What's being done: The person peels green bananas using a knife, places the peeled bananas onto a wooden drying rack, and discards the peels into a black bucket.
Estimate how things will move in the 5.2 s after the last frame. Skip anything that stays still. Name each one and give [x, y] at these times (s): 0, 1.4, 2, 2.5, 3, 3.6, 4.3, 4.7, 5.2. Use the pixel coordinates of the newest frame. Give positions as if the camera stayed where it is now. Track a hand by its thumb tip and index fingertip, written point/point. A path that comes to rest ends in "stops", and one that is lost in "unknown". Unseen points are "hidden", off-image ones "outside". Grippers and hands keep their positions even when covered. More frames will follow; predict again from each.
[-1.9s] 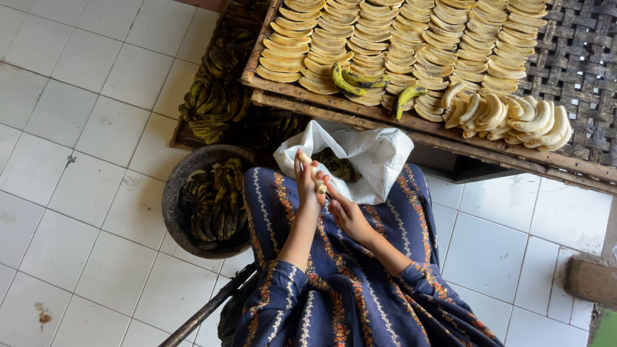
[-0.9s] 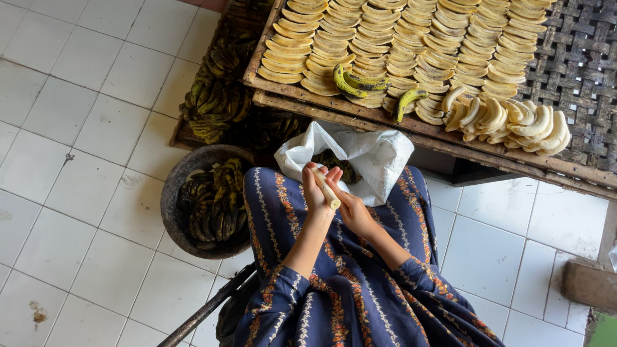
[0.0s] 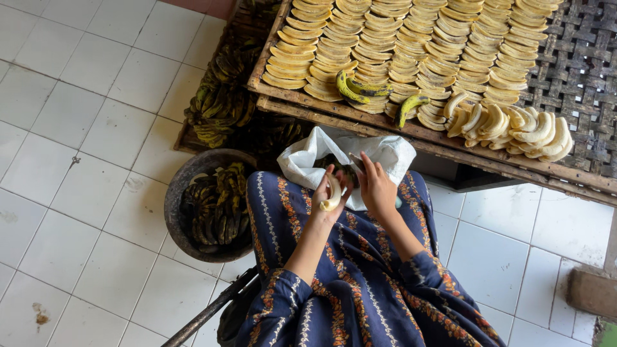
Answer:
knife with teal handle: [357, 163] [397, 116] [365, 173] [348, 175] [362, 165] [392, 163] [367, 178] [373, 181] [344, 185]
green banana: [409, 105] [411, 103] [358, 182] [350, 173] [352, 179] [315, 174] [335, 175] [336, 189] [319, 184]
thin strip of banana peel: hidden hidden hidden hidden hidden [363, 170] [378, 173] stops
left hand: [323, 174]/[331, 166] [337, 179]/[340, 174] [368, 183]/[350, 164] [355, 180]/[350, 166] [357, 184]/[352, 170] [293, 167]/[299, 160] [340, 186]/[338, 160] [342, 191]/[347, 158] [311, 163]/[315, 152]
right hand: [355, 173]/[359, 155] [396, 123]/[411, 123] [368, 178]/[374, 179] [354, 180]/[359, 164] [369, 162]/[364, 172] [403, 155]/[408, 158] [353, 172]/[351, 181] [367, 169]/[360, 175] [351, 194]/[347, 179]

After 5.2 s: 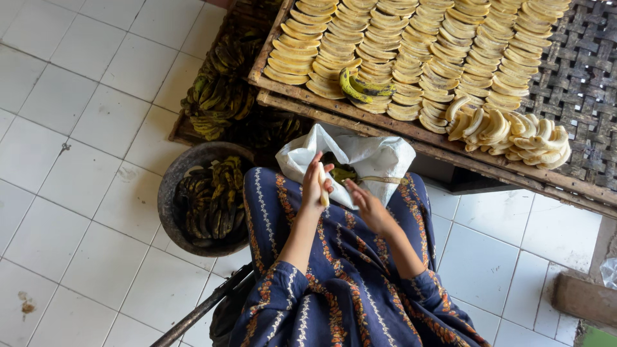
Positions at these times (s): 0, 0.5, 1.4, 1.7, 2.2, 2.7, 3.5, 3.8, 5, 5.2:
knife with teal handle: [347, 187] [332, 201] [374, 198] [404, 177] [455, 141] [519, 179] [395, 113] [363, 106] hidden hidden
green banana: [323, 185] [321, 186] [340, 197] [337, 197] [468, 154] [519, 135] hidden hidden hidden hidden
curved green banana: [350, 90] [350, 90] [350, 90] [350, 90] [350, 90] [350, 90] [350, 90] [348, 102] [355, 178] [338, 167]
spotted green banana: [371, 89] [371, 89] [371, 89] [371, 89] [371, 89] [371, 89] [371, 89] [382, 92] [380, 98] [380, 98]
thin strip of banana peel: [382, 179] [382, 179] [382, 179] [382, 179] [382, 179] [397, 174] hidden hidden hidden hidden
left hand: [315, 162]/[320, 152] [307, 166]/[314, 163] [330, 175]/[342, 166] [329, 178]/[334, 170] [353, 184]/[354, 175] [382, 184]/[379, 175] [341, 170]/[338, 155] [342, 156]/[332, 136] [355, 189]/[355, 176] [354, 175]/[347, 160]
right hand: [354, 197]/[350, 181] [338, 213]/[331, 195] [351, 187]/[344, 166] [348, 196]/[352, 172] [459, 152]/[467, 151] [518, 140]/[529, 133] [356, 108]/[373, 96] [355, 97]/[366, 103] [372, 173]/[372, 175] [379, 168]/[373, 174]

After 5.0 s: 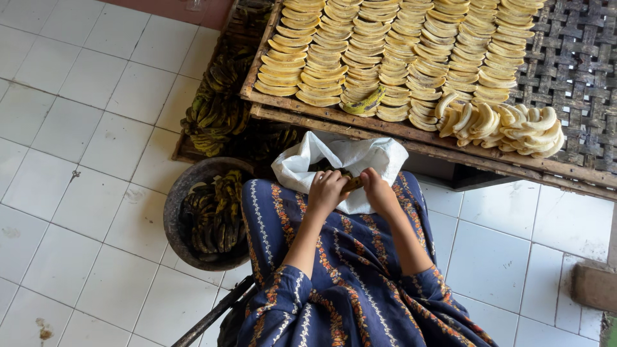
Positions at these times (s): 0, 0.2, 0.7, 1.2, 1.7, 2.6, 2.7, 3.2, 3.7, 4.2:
knife with teal handle: hidden hidden [338, 184] [366, 180] [383, 180] [314, 204] [316, 204] [326, 192] [325, 197] [325, 201]
curved green banana: [347, 181] [328, 172] [324, 171] [337, 174] [327, 184] [314, 187] [314, 188] [316, 190] [319, 186] [319, 184]
left hand: [348, 193]/[347, 180] [344, 179]/[336, 164] [312, 163]/[323, 158] [332, 178]/[329, 152] [329, 182]/[330, 158] [293, 177]/[304, 170] [294, 176]/[307, 170] [307, 166]/[316, 166] [309, 161]/[329, 151] [303, 167]/[320, 155]
right hand: [363, 175]/[364, 177] [371, 169]/[366, 175] [335, 190]/[338, 176] [360, 171]/[354, 178] [378, 170]/[369, 178] [321, 211]/[319, 185] [322, 209]/[319, 185] [328, 201]/[323, 182] [357, 180]/[360, 173] [332, 211]/[327, 187]

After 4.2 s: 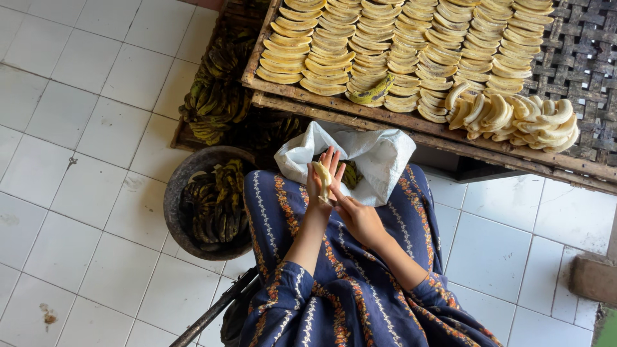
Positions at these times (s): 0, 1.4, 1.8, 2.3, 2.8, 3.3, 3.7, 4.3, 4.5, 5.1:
knife with teal handle: [330, 200] hidden hidden [334, 196] [334, 196] hidden hidden hidden [357, 179] [332, 191]
curved green banana: [323, 180] [338, 187] [327, 183] [330, 184] [331, 186] [337, 190] [337, 189] [339, 187] [326, 178] [321, 176]
left hand: [307, 163]/[324, 151] [334, 162]/[360, 156] [322, 159]/[339, 154] [320, 160]/[346, 146] [323, 162]/[353, 150] [332, 163]/[365, 158] [331, 162]/[360, 153] [332, 161]/[342, 153] [326, 160]/[315, 149] [304, 159]/[310, 153]
right hand: [337, 209]/[332, 185] [366, 183]/[372, 170] [371, 191]/[369, 173] [342, 206]/[337, 183] [343, 205]/[338, 182] [353, 190]/[352, 167] [359, 183]/[365, 170] [366, 187]/[380, 171] [357, 185]/[354, 170] [339, 204]/[333, 185]

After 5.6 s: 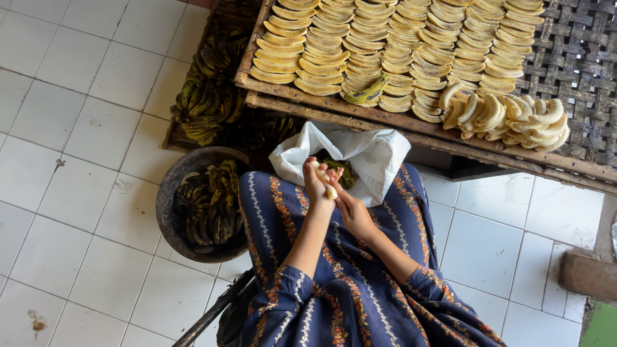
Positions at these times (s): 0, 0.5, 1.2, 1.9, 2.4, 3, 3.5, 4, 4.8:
knife with teal handle: hidden hidden [342, 184] [492, 149] [395, 116] [349, 182] [353, 167] [349, 172] [342, 180]
curved green banana: [324, 180] [336, 188] [337, 189] [489, 116] hidden hidden hidden hidden hidden
spotted green banana: [365, 93] [365, 93] [365, 93] [365, 93] [376, 83] [335, 157] [338, 172] [347, 176] [323, 170]
left hand: [306, 163]/[315, 159] [324, 168]/[335, 164] [321, 173]/[325, 173] [325, 171]/[328, 168] [337, 170]/[341, 167] [331, 161]/[338, 159] [341, 177]/[332, 166] [342, 175]/[343, 161] [299, 158]/[313, 156]
right hand: [337, 199]/[332, 177] [344, 187]/[338, 166] [339, 198]/[340, 189] [483, 135]/[488, 121] [357, 110]/[362, 93] [350, 185]/[347, 162] [353, 175]/[358, 157] [353, 173]/[356, 165] [337, 185]/[344, 167]

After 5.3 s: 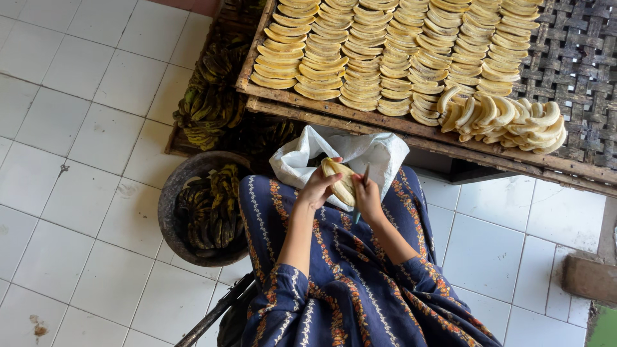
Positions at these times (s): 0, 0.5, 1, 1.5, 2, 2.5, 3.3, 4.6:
knife with teal handle: [364, 185] [372, 188] [362, 181] [351, 174] [354, 184] [375, 208] [356, 182] [356, 179]
spotted green banana: [337, 179] [346, 179] [319, 180] [341, 193] [342, 192] [333, 182] [336, 196] [337, 193]
left hand: [339, 178]/[339, 161] [345, 189]/[342, 156] [308, 158]/[318, 148] [338, 166]/[351, 162] [334, 165]/[351, 161] [325, 160]/[341, 161] [337, 170]/[357, 171] [336, 166]/[355, 168]
right hand: [355, 176]/[348, 179] [369, 174]/[359, 180] [366, 177]/[369, 174] [349, 177]/[357, 178] [348, 188]/[352, 189] [360, 204]/[363, 213] [351, 183]/[350, 183] [364, 178]/[369, 171]

